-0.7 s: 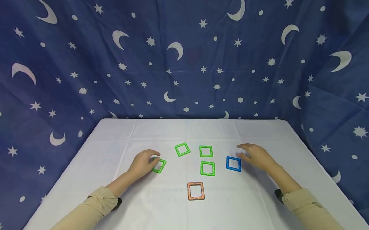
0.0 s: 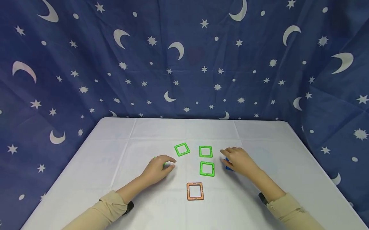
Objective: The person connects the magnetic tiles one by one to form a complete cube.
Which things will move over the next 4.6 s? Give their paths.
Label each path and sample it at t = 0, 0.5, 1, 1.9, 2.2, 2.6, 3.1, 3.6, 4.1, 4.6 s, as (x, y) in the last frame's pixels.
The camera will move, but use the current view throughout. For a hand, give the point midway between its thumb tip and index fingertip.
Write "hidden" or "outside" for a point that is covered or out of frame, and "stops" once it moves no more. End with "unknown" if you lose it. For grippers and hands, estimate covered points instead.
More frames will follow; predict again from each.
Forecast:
orange square magnetic tile: (195, 191) (195, 191) (195, 191) (195, 191) (195, 190) (195, 190) (195, 187) (196, 184) stops
left hand: (174, 164) (184, 177) (189, 189) (191, 193) (192, 192) (191, 191) (191, 189) (193, 185) stops
right hand: (221, 156) (209, 163) (206, 165) (204, 170) (204, 169) (204, 169) (205, 169) (207, 167) (209, 167) (208, 171)

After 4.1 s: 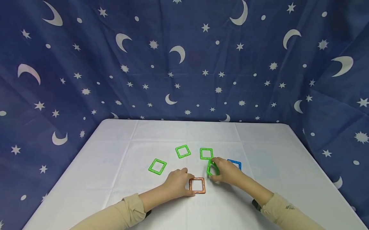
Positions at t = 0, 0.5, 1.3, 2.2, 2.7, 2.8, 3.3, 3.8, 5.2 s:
green square magnetic tile: (212, 169) (211, 173) (206, 180) stops
left hand: (194, 186) (194, 186) (194, 187) (194, 187) (192, 184) (191, 181) (178, 171) (162, 164) (161, 164)
right hand: (209, 170) (209, 173) (205, 180) stops

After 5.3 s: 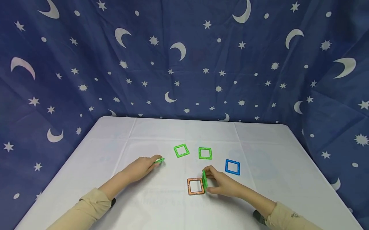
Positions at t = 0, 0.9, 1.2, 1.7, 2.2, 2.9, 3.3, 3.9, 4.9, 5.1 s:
green square magnetic tile: (157, 161) (159, 166) (159, 165) (170, 164) (181, 167) (190, 170) (192, 172) (194, 173) (193, 176) (193, 179)
left hand: (160, 162) (158, 166) (157, 166) (167, 165) (180, 165) (188, 170) (191, 172) (193, 173) (194, 177) (192, 180)
right hand: (203, 181) (203, 181) (203, 181) (203, 181) (203, 181) (202, 180) (202, 180) (202, 180) (203, 171) (201, 172)

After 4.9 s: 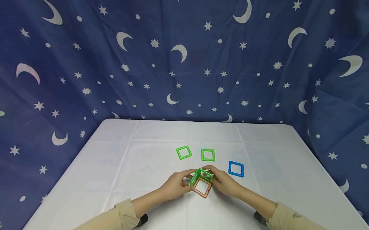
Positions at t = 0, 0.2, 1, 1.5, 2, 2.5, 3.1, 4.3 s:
orange square magnetic tile: (202, 187) (203, 188) (200, 192) (197, 188) (196, 188) (190, 185) stops
green square magnetic tile: (206, 176) (205, 177) (197, 181) (191, 178) (190, 178) (184, 175) stops
green square magnetic tile: (195, 178) (196, 181) (192, 191) (190, 191) (190, 191) (184, 188) stops
left hand: (196, 179) (195, 182) (190, 183) (186, 185) (187, 188) (181, 186) stops
right hand: (206, 173) (203, 174) (198, 179) (199, 177) (201, 172) (203, 164) (203, 155) (203, 156)

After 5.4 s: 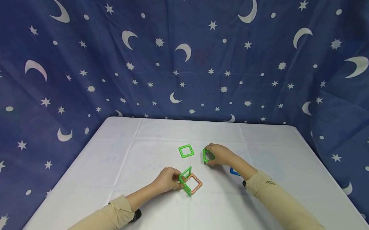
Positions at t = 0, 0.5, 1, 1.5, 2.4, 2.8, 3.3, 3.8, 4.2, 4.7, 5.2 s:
green square magnetic tile: (208, 157) (207, 159) (205, 164) (201, 168) (197, 173) (197, 173) (196, 172) (193, 171) stops
left hand: (183, 185) (184, 183) (184, 183) (184, 180) (186, 176) (188, 176) (183, 173) (184, 173) (184, 175) stops
right hand: (205, 157) (206, 158) (203, 163) (199, 168) (196, 174) (195, 172) (194, 171) (193, 172) (197, 168) (197, 161) (193, 153)

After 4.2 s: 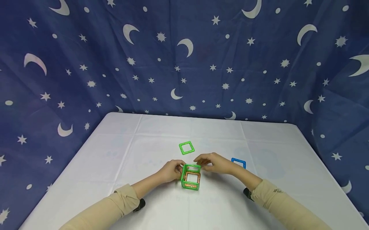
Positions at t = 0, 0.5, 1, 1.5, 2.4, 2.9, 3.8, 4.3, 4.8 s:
green square magnetic tile: (187, 148) (187, 148) (187, 148) (187, 148) (187, 148) (187, 147) (193, 147) (196, 150) (199, 154)
right hand: (197, 165) (197, 158) (194, 150) (187, 148) (185, 149) (185, 148) (190, 149) (193, 150) (198, 154)

